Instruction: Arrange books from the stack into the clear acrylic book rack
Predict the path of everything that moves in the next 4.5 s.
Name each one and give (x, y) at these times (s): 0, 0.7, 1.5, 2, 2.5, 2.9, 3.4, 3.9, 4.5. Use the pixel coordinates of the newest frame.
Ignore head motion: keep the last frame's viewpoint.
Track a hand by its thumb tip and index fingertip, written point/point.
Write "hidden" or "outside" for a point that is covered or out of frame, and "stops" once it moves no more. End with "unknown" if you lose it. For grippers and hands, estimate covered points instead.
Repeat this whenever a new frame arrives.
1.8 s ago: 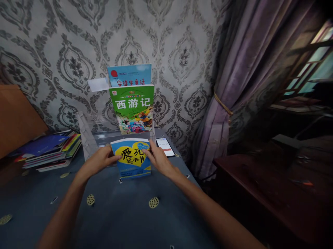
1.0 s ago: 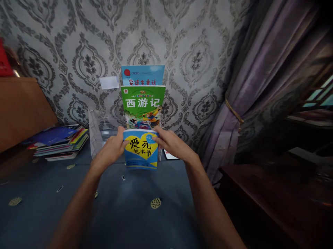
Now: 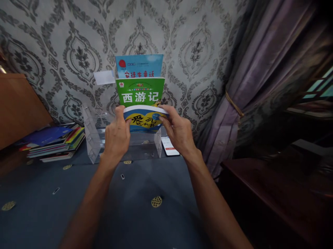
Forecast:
left hand: (130, 117)/(124, 108) (129, 119)/(125, 108) (132, 122)/(128, 109) (133, 128)/(130, 125) (132, 130)/(129, 129) stops
right hand: (161, 118)/(157, 108) (162, 117)/(159, 106) (164, 118)/(161, 108) (160, 123)/(158, 125) (160, 126)/(155, 122) (158, 127)/(153, 124) (157, 128)/(152, 126) stops

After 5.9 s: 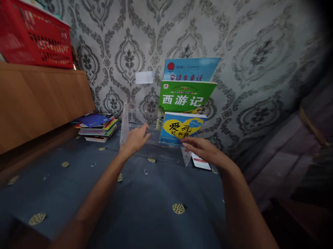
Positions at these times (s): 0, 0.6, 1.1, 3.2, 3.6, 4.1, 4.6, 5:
thin dark blue booklet: (94, 120) (94, 119) (93, 119) hidden (118, 172) (117, 172) (122, 173) (154, 192)
left hand: (146, 131)/(145, 129) (93, 130)/(94, 121) (92, 132)/(96, 126) unknown
right hand: (183, 144)/(179, 144) (178, 148)/(175, 148) (179, 148)/(176, 147) (177, 150)/(173, 148) (172, 158)/(168, 155) (161, 191)/(155, 189) (162, 190)/(157, 189) (160, 194)/(154, 191)

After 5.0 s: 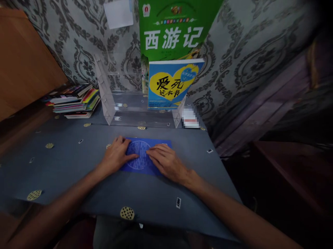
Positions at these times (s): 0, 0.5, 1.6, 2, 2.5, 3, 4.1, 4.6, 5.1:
thin dark blue booklet: (145, 156) (158, 163) (158, 163) (158, 163) (157, 163) (158, 163) stops
left hand: (136, 154)/(131, 144) (145, 153)/(145, 145) (148, 154)/(143, 147) (147, 154)/(147, 144) (138, 153)/(139, 144) (123, 176)/(136, 176) (173, 196)/(185, 187) (148, 179)/(155, 159) (154, 157)/(155, 143)
right hand: (150, 156)/(144, 154) (147, 162)/(144, 149) (150, 169)/(147, 152) (175, 162)/(172, 149) (175, 162)/(172, 149) (175, 162)/(172, 149) (187, 154)/(179, 143) (155, 193)/(151, 169) (153, 199)/(146, 180)

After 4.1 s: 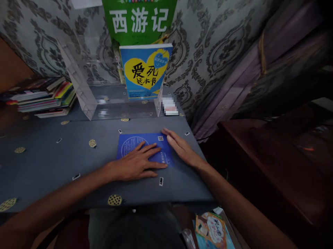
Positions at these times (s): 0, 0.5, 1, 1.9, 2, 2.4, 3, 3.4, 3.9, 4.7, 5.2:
thin dark blue booklet: (144, 149) (145, 149) (144, 151) (142, 125) (149, 127) (133, 137) (135, 144) (138, 146) (136, 144) (140, 139) (137, 144)
left hand: (156, 176)/(166, 166) (133, 166)/(139, 147) (138, 146)/(138, 133) (131, 121)/(131, 126) (128, 128)/(131, 132) (119, 146)/(126, 147) (116, 143)/(125, 146) (114, 141)/(124, 142) (118, 141)/(125, 141) (123, 125)/(121, 125) (127, 133)/(127, 132)
right hand: (166, 138)/(160, 129) (140, 177)/(136, 156) (139, 182)/(131, 167) (150, 139)/(143, 133) (157, 131)/(149, 130) (155, 137)/(156, 127) (133, 146)/(126, 142) (115, 138)/(113, 131) (137, 149)/(134, 137) (125, 171)/(116, 162) (143, 138)/(140, 127)

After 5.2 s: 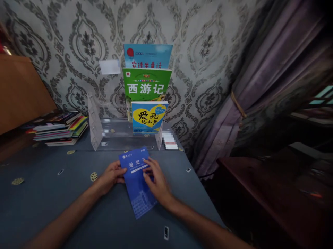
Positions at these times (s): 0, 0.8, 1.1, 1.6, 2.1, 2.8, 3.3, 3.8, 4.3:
thin dark blue booklet: (139, 181) (143, 150) (144, 153) (143, 150) (145, 124) (149, 118) (148, 114) (150, 114) (149, 117)
left hand: (131, 168)/(130, 166) (126, 145)/(127, 152) (128, 157)/(130, 160) (128, 154)/(129, 158) (130, 129)/(132, 132) (133, 120)/(135, 123) (132, 120)/(134, 122) (132, 120)/(134, 121) (133, 122)/(134, 123)
right hand: (145, 174)/(142, 162) (162, 153)/(157, 154) (161, 157)/(156, 160) (160, 153)/(155, 155) (162, 127)/(158, 127) (164, 116)/(161, 119) (163, 117)/(162, 120) (162, 118)/(161, 120) (162, 122)/(163, 124)

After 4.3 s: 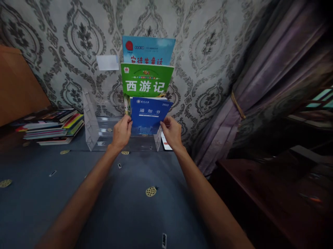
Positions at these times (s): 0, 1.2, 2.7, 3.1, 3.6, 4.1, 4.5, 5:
left hand: (131, 122)/(132, 122) (130, 123)/(131, 120) (136, 112)/(138, 94) (136, 112)/(138, 93) (135, 112)/(138, 93) (135, 118)/(134, 101) (134, 121)/(136, 106) (133, 123)/(136, 110)
right hand: (161, 122)/(162, 124) (162, 122)/(157, 119) (163, 112)/(163, 98) (162, 114)/(159, 103) (162, 114)/(158, 105) (163, 113)/(159, 106) (162, 114)/(158, 108) (161, 115)/(156, 112)

